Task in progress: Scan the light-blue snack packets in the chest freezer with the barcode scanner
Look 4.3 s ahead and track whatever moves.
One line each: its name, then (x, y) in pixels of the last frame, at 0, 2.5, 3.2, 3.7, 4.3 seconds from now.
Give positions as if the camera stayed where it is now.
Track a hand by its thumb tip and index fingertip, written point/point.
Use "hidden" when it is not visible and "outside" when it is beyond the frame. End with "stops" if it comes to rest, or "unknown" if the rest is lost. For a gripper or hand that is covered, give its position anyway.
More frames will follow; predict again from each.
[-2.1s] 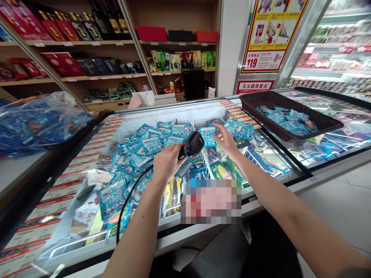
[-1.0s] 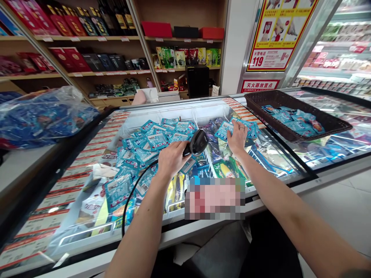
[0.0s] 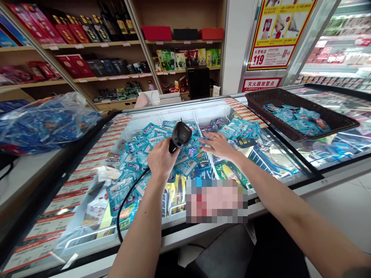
black corded barcode scanner: (180, 135) (192, 144) (179, 135) (174, 134) (158, 132)
light-blue snack packet: (197, 143) hidden (228, 131) stops
left hand: (178, 148)/(172, 140) (185, 154)/(184, 145) (176, 147)/(171, 139) (172, 146)/(166, 138) (160, 144)/(152, 140)

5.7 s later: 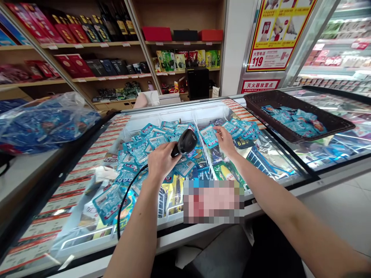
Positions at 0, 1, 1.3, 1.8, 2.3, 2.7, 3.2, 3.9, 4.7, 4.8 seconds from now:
black corded barcode scanner: (185, 142) (190, 145) (184, 139) (172, 134) (157, 133) (160, 133) (172, 136) (187, 142) (186, 141) (183, 140)
light-blue snack packet: (210, 137) (209, 136) (217, 133) (224, 132) (224, 131) (224, 131) (224, 131) hidden hidden hidden
light-blue snack packet: hidden hidden hidden hidden (183, 147) (186, 148) (205, 138) (206, 136) (210, 136) (216, 137)
left hand: (179, 153)/(178, 145) (183, 156)/(183, 146) (178, 152)/(175, 142) (169, 147)/(164, 139) (158, 146)/(150, 140) (160, 146)/(153, 141) (169, 148)/(165, 141) (181, 154)/(179, 144) (180, 153)/(177, 144) (178, 152)/(174, 143)
right hand: (218, 133)/(214, 129) (217, 133)/(212, 129) (226, 130)/(220, 128) (218, 138)/(221, 132) (202, 141)/(199, 142) (195, 146)/(194, 144) (213, 136)/(212, 131) (213, 134)/(212, 131) (218, 132)/(216, 127) (224, 131)/(221, 127)

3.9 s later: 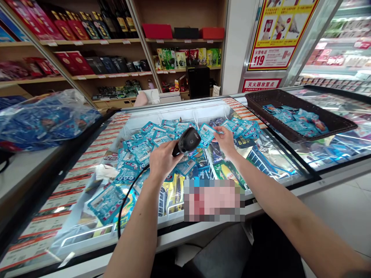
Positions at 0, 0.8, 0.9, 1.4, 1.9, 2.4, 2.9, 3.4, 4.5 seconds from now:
black corded barcode scanner: (188, 141) (186, 139) (184, 138) (171, 132) (167, 132) (167, 132) (168, 132) (171, 134) (189, 143)
light-blue snack packet: (207, 134) (211, 135) (217, 136) (231, 137) (234, 142) (238, 145) stops
light-blue snack packet: hidden hidden hidden hidden hidden hidden (198, 142) (204, 144) (214, 130)
left hand: (182, 152)/(180, 143) (181, 152)/(178, 142) (178, 151)/(175, 141) (170, 146)/(162, 139) (167, 146)/(159, 138) (167, 146)/(159, 138) (168, 146)/(160, 139) (169, 146)/(164, 139) (182, 154)/(181, 144)
right hand: (214, 133)/(213, 129) (219, 131)/(217, 126) (225, 129)/(222, 125) (231, 128)/(231, 126) (223, 135)/(221, 133) (204, 143)/(201, 134) (203, 145)/(200, 143) (203, 149)/(206, 142) (223, 126)/(225, 128)

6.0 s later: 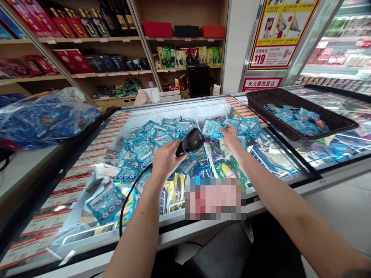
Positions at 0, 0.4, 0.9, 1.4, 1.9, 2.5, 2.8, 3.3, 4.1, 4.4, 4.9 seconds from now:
black corded barcode scanner: (192, 142) (178, 133) (168, 130) (164, 131) (165, 132) (173, 133) (177, 135) (187, 141) stops
light-blue snack packet: hidden hidden hidden hidden (192, 144) (199, 141) (207, 133) (210, 130) stops
left hand: (185, 153)/(184, 143) (174, 147)/(169, 137) (168, 144)/(159, 136) (164, 145)/(156, 137) (164, 145)/(157, 137) (169, 146)/(165, 139) (173, 148)/(169, 139) (180, 152)/(179, 144) stops

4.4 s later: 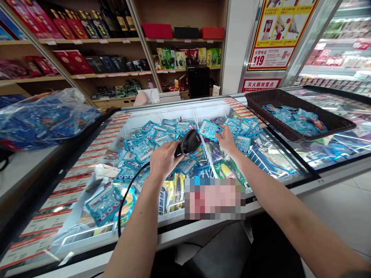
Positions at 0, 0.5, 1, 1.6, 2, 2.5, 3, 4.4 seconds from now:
black corded barcode scanner: (190, 143) (188, 142) (186, 136) (165, 135) (162, 140) (165, 140) (169, 141) (181, 147)
light-blue snack packet: (210, 130) (212, 131) (221, 131) (225, 131) (222, 133) (222, 133) (222, 133) hidden
light-blue snack packet: hidden hidden hidden hidden hidden (186, 156) (193, 151) (208, 132)
left hand: (183, 153)/(181, 144) (181, 152)/(180, 143) (179, 148)/(177, 138) (161, 147)/(156, 139) (158, 151)/(153, 143) (160, 152)/(156, 143) (163, 152)/(160, 143) (173, 157)/(172, 148)
right hand: (216, 133)/(219, 127) (219, 133)/(220, 124) (219, 135)/(219, 131) (223, 135)/(218, 133) (199, 151)/(191, 142) (196, 159)/(190, 158) (196, 155)/(194, 140) (210, 135)/(217, 136)

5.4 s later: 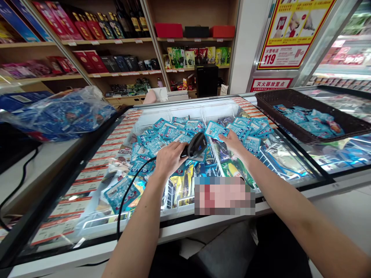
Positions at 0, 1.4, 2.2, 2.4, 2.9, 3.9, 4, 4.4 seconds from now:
black corded barcode scanner: (195, 145) (185, 139) (184, 138) (184, 138) (185, 138) (190, 142) (191, 143) (194, 145)
light-blue snack packet: (216, 131) (230, 130) (228, 133) (228, 133) (228, 133) hidden hidden hidden
light-blue snack packet: hidden (199, 154) (199, 154) (203, 152) (210, 152) (216, 135) stops
left hand: (188, 154)/(188, 146) (178, 149)/(176, 140) (177, 148)/(175, 140) (177, 149)/(176, 140) (178, 149)/(177, 140) (183, 152)/(182, 144) (183, 153)/(183, 144) (186, 154)/(186, 145)
right hand: (219, 134)/(222, 132) (227, 135)/(226, 135) (207, 151)/(206, 149) (209, 149)/(212, 143) (211, 158)/(209, 144) (221, 134)/(220, 130) stops

